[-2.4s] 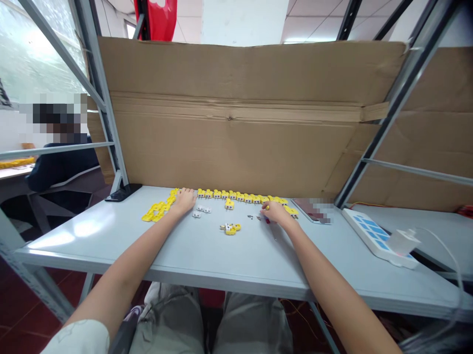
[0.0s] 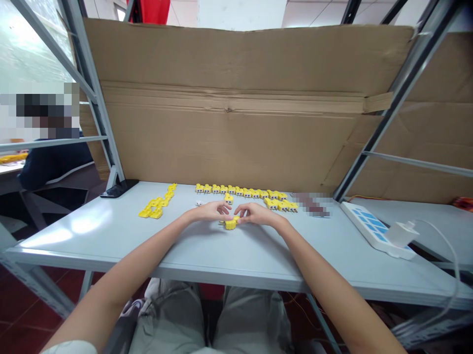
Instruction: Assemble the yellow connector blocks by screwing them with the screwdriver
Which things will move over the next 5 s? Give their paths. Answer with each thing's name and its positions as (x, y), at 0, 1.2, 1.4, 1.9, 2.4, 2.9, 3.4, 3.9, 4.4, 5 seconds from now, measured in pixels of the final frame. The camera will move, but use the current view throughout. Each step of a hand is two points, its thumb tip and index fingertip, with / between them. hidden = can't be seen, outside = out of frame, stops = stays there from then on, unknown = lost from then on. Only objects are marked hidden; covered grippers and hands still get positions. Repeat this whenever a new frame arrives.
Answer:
red and purple handled screwdriver: (271, 217) (271, 217) (271, 217) (271, 217) (269, 206) (262, 198) (260, 198) (260, 196) (252, 193) (241, 198)
yellow connector block: (231, 224) (231, 205) (232, 211) (232, 217) stops
right hand: (238, 222)/(235, 218) (234, 200)/(235, 212) (240, 201)/(243, 211) (264, 217)/(260, 208) (268, 197)/(269, 188) (262, 191)/(266, 183) (262, 190)/(265, 180) (262, 188)/(267, 179) (256, 184)/(264, 176) (244, 190)/(252, 183)

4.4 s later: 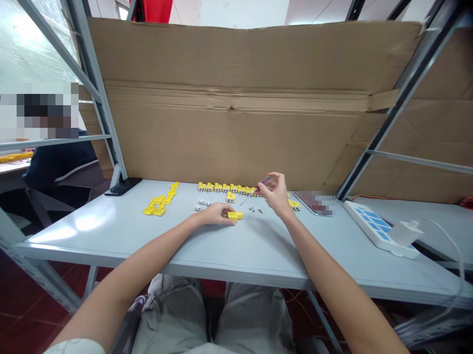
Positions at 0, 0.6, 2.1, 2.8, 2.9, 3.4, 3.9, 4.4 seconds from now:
red and purple handled screwdriver: (256, 190) (246, 195) stops
left hand: (236, 224)/(235, 216) (236, 224)/(235, 214) (236, 224)/(235, 215) (232, 211)/(232, 213) (231, 211)/(233, 213) (231, 213)/(233, 215) (233, 215)/(233, 213) (235, 225)/(236, 215)
right hand: (258, 183)/(267, 174) (247, 189)/(254, 181) (245, 190)/(252, 183) stops

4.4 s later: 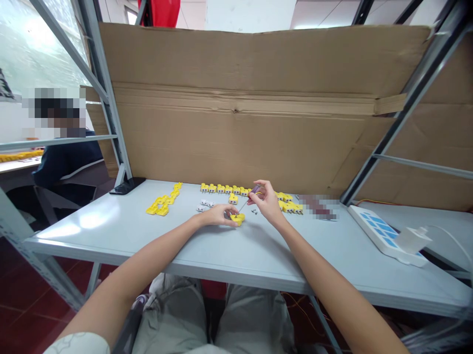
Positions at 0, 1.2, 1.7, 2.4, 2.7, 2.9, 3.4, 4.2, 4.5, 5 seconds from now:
right hand: (248, 191)/(255, 185) (244, 194)/(242, 188) (249, 190)/(244, 187) (243, 192)/(244, 188) (247, 190)/(243, 186) (241, 195)/(244, 189) (245, 191)/(245, 187) (248, 190)/(244, 187) (245, 192)/(248, 189) (244, 194)/(247, 188)

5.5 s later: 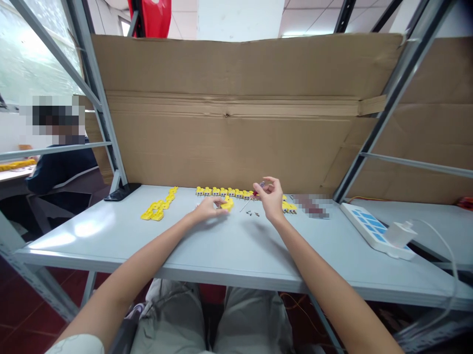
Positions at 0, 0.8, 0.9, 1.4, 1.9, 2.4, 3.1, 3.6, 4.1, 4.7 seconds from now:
red and purple handled screwdriver: (253, 196) (262, 200) (261, 201) (263, 201) (264, 201) (272, 210) (278, 215) (282, 218) (277, 220) (266, 221)
yellow connector shell: hidden hidden hidden hidden (176, 197) (192, 202) (192, 202) (192, 203) (196, 194) (229, 222)
left hand: (228, 212)/(227, 205) (202, 195)/(200, 195) (187, 193)/(187, 190) (170, 192)/(175, 188) (174, 195)/(177, 195) (187, 192)/(187, 190) (184, 201)/(188, 199) (193, 206)/(194, 201) (200, 198)/(197, 193) (206, 204)/(210, 202)
right hand: (254, 183)/(262, 181) (255, 185)/(258, 184) (254, 186)/(257, 185) (255, 187)/(257, 186) (254, 187)/(256, 186) (261, 200)/(260, 198) (268, 215)/(268, 212) (272, 216)/(272, 213) (269, 220)/(269, 217) (255, 208)/(251, 206)

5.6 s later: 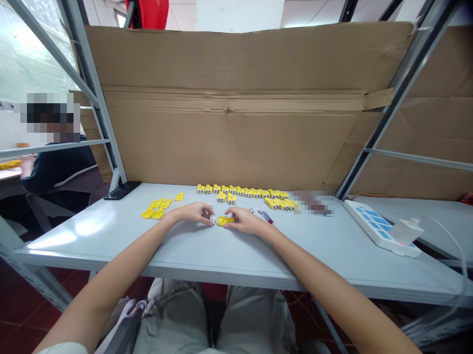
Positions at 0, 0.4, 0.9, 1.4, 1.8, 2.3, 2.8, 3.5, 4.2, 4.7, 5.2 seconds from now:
small white terminal insert: (214, 219) (218, 217) (219, 217) (220, 218) (220, 213) (222, 211) (224, 219) stops
left hand: (212, 225)/(214, 218) (218, 221)/(221, 215) (219, 223)/(221, 217) (221, 223)/(222, 217) (225, 215)/(221, 218) (226, 218)/(224, 212) (228, 226)/(227, 219) unknown
right hand: (225, 226)/(224, 216) (228, 223)/(224, 221) (228, 223)/(225, 222) (228, 222)/(225, 221) (229, 216)/(225, 215) (234, 210)/(232, 207) (269, 219)/(262, 213) (257, 210)/(255, 212) (233, 218)/(232, 222) stops

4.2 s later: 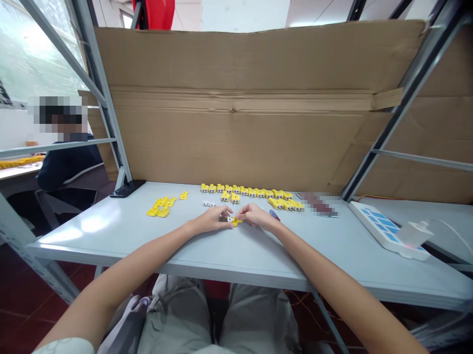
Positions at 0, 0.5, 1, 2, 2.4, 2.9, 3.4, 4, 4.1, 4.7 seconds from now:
red and purple handled screwdriver: (276, 216) (276, 216) (276, 216) (280, 221) (281, 222) (271, 197) (269, 196) (265, 191) (260, 193) (253, 197)
right hand: (237, 217)/(237, 221) (238, 217)/(238, 221) (238, 217)/(239, 222) (241, 213)/(242, 217) (271, 218)/(267, 209) (274, 186)/(271, 183) (274, 185)/(274, 181) (271, 177)/(272, 180) (264, 179)/(266, 183) (255, 184)/(257, 186)

